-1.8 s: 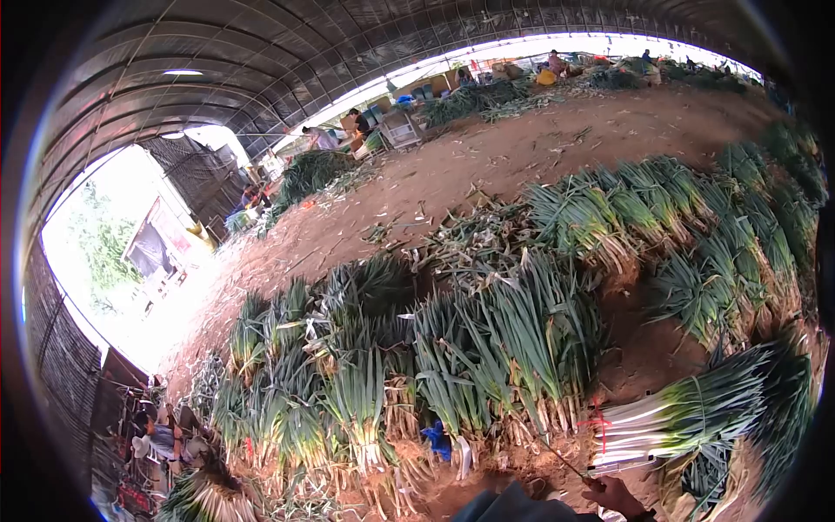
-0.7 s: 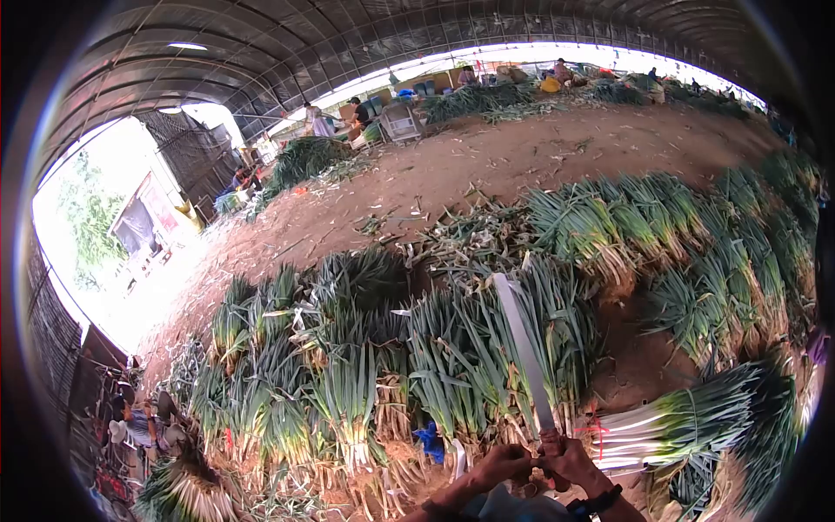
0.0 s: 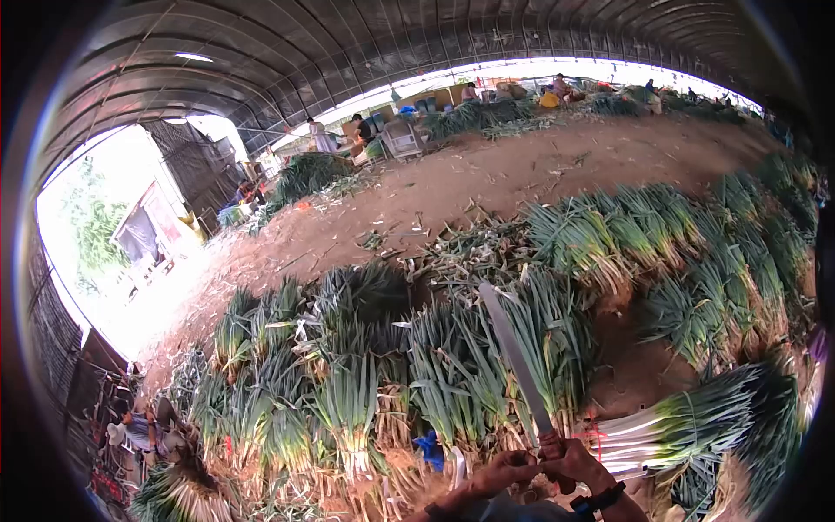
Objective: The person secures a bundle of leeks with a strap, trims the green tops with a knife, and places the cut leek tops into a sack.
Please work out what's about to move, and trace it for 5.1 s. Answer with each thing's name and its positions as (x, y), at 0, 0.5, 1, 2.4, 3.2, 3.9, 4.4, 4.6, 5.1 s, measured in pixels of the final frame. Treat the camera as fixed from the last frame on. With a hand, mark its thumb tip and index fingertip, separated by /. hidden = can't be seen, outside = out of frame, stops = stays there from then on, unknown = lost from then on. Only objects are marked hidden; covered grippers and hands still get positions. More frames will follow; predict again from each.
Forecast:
long knife with red-wrapped handle: (521, 372) (502, 377) (505, 378) (717, 444) (736, 387) (689, 374) (697, 312) (682, 300) (649, 258)
left hand: (538, 468)/(533, 474) (524, 473)/(524, 476) (506, 480)/(509, 478) (482, 518)/(478, 519) (506, 459)/(504, 455) (573, 346)/(571, 347) (586, 330)/(585, 333) (592, 316)/(593, 319) (607, 308)/(608, 313)
right hand: (537, 471)/(541, 454) (528, 473)/(533, 452) (539, 463)/(539, 459) (679, 492)/(679, 498) (698, 425)/(698, 430) (687, 393)/(688, 399) (705, 333)/(709, 337) (699, 314)/(702, 317) (678, 262)/(678, 264)

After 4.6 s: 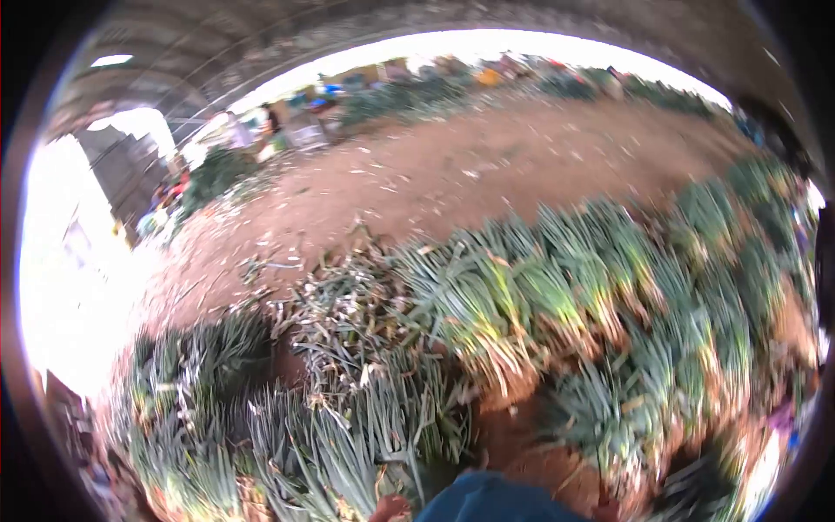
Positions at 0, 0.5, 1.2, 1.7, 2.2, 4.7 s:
long knife with red-wrapped handle: (581, 467) (542, 412) (478, 438) (415, 509) (433, 490) hidden
left hand: (409, 502)/(412, 503) (429, 502)/(431, 504) outside (624, 481)/(625, 472) outside unknown
right hand: (594, 501)/(600, 499) (585, 435)/(589, 426) (508, 418)/(510, 412) (439, 489)/(435, 482) (473, 454)/(471, 449) unknown

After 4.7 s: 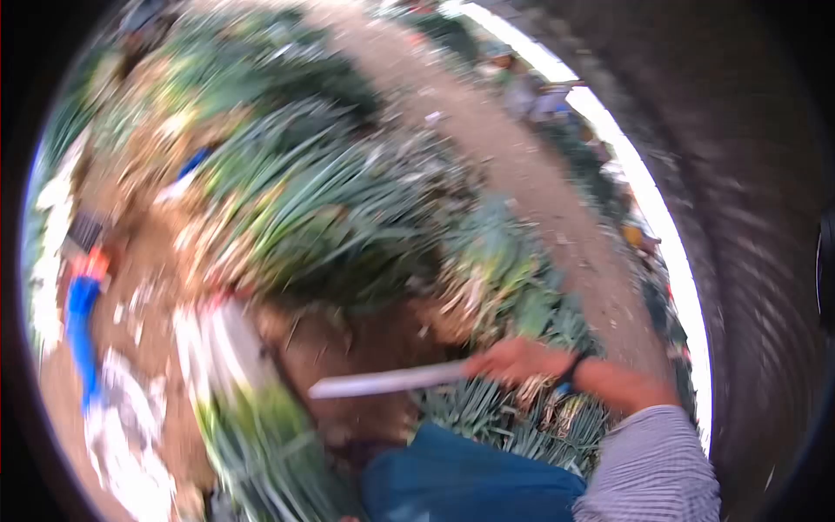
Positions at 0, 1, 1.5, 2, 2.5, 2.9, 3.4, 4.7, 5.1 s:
long knife with red-wrapped handle: hidden (241, 448) (247, 446) (247, 446) (247, 446) (247, 446) (247, 446) (319, 500) (318, 508)

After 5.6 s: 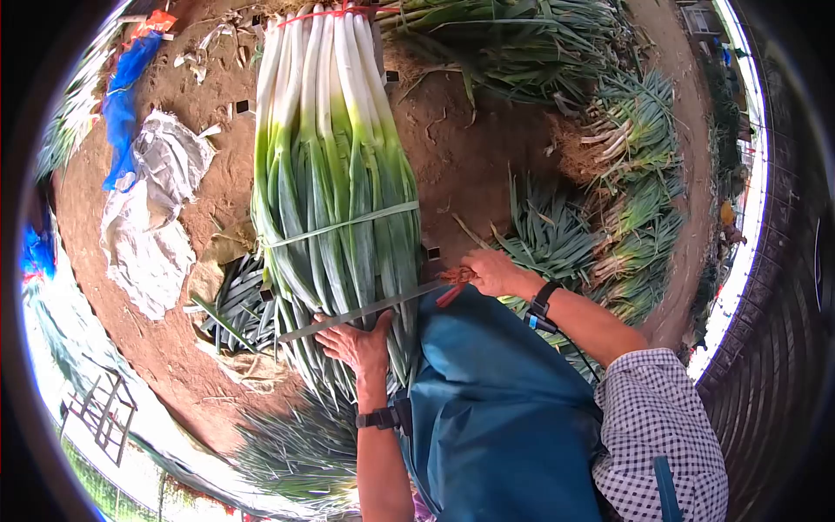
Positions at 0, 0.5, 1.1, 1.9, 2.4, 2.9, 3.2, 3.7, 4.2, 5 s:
long knife with red-wrapped handle: (376, 307) (374, 304) (371, 296) (384, 295) (392, 290) (390, 295) (392, 296) (390, 290) (398, 289) (387, 288)
left hand: (388, 316)/(316, 319) (410, 312)/(335, 318) (408, 311)/(334, 318) (401, 314)/(330, 329) (400, 315)/(329, 327) (400, 316)/(330, 325) (403, 315)/(331, 326) (401, 315)/(330, 326) (401, 314)/(331, 326) (399, 323)/(332, 326)
right hand: (474, 277)/(464, 269) (470, 275)/(463, 268) (472, 277)/(467, 269) (466, 278)/(467, 267) (462, 288)/(472, 276) (465, 289)/(476, 278) (466, 285)/(476, 275) (467, 284)/(478, 273) (472, 281)/(481, 272) (421, 290)/(424, 282)

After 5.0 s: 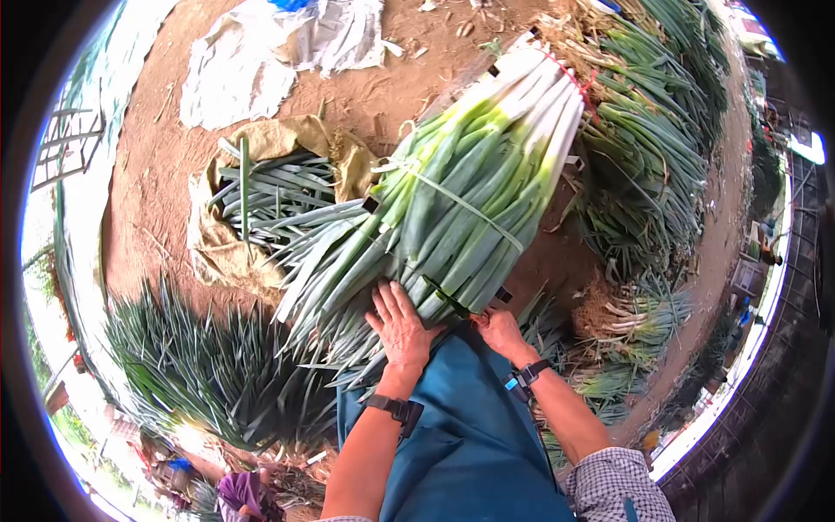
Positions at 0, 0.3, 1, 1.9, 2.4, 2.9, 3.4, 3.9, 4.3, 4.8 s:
long knife with red-wrapped handle: (441, 294) (443, 291) (427, 267) (435, 273) (422, 261) (422, 262) (428, 269) (421, 275) (432, 280) (412, 275)
bunch of green leek tops: (355, 300) (355, 300) (355, 300) (369, 301) (361, 295) (364, 298) (364, 292) (365, 294) stops
left hand: (441, 328)/(392, 284) (439, 337)/(392, 295) (348, 210)/(337, 205) (392, 289)/(338, 245) (392, 291)/(334, 248) (389, 289)/(344, 250) (392, 295)/(344, 253) (387, 296)/(340, 253) (393, 321)/(345, 268) (403, 331)/(357, 270)
right hand: (475, 317)/(477, 313) (481, 327)/(488, 314) (481, 340)/(494, 317) (486, 326)/(486, 321) (478, 322)/(480, 318) (470, 316)/(471, 310) (495, 331)/(491, 325) (479, 322)/(481, 314) (502, 333)/(510, 335) (476, 317)/(477, 310)

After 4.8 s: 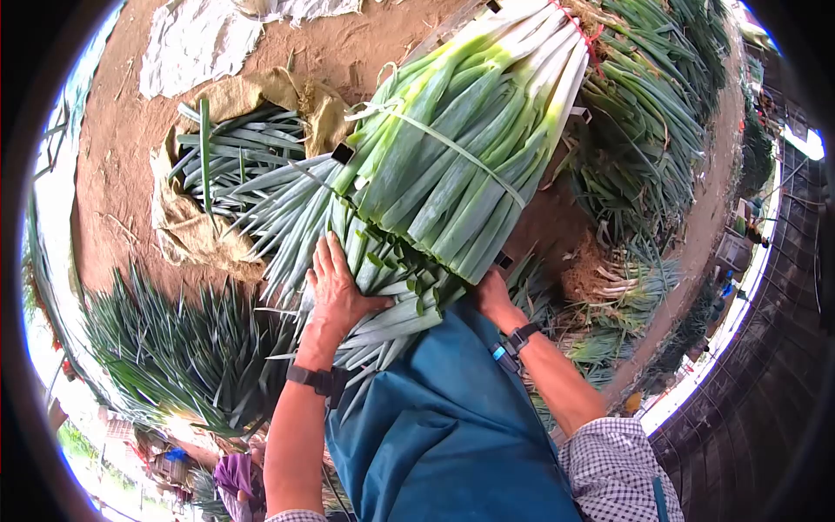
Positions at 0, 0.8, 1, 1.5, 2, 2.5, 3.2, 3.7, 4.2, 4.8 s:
long knife with red-wrapped handle: (394, 238) (410, 222) (414, 230) (419, 222) hidden hidden hidden hidden hidden (422, 233)
bunch of green leek tops: (342, 268) (331, 267) (335, 270) (328, 269) (311, 270) (312, 274) (312, 259) (322, 252) (332, 265) (370, 273)
left hand: (387, 304)/(329, 235) (385, 304)/(328, 239) (386, 306)/(332, 244) (384, 309)/(333, 253) (371, 310)/(345, 269) (301, 186)/(296, 190) (285, 212)/(301, 217) (298, 157)/(300, 159) (299, 209)/(312, 219) (301, 211)/(314, 218)
right hand: (468, 283)/(469, 276) (470, 278)/(468, 266) (481, 294)/(484, 286) (480, 286)/(476, 273) (333, 283)/(330, 260) (341, 278)/(334, 254) (345, 274)/(339, 251) (345, 275)/(337, 252) (338, 271)/(335, 255) (500, 313)/(507, 297)

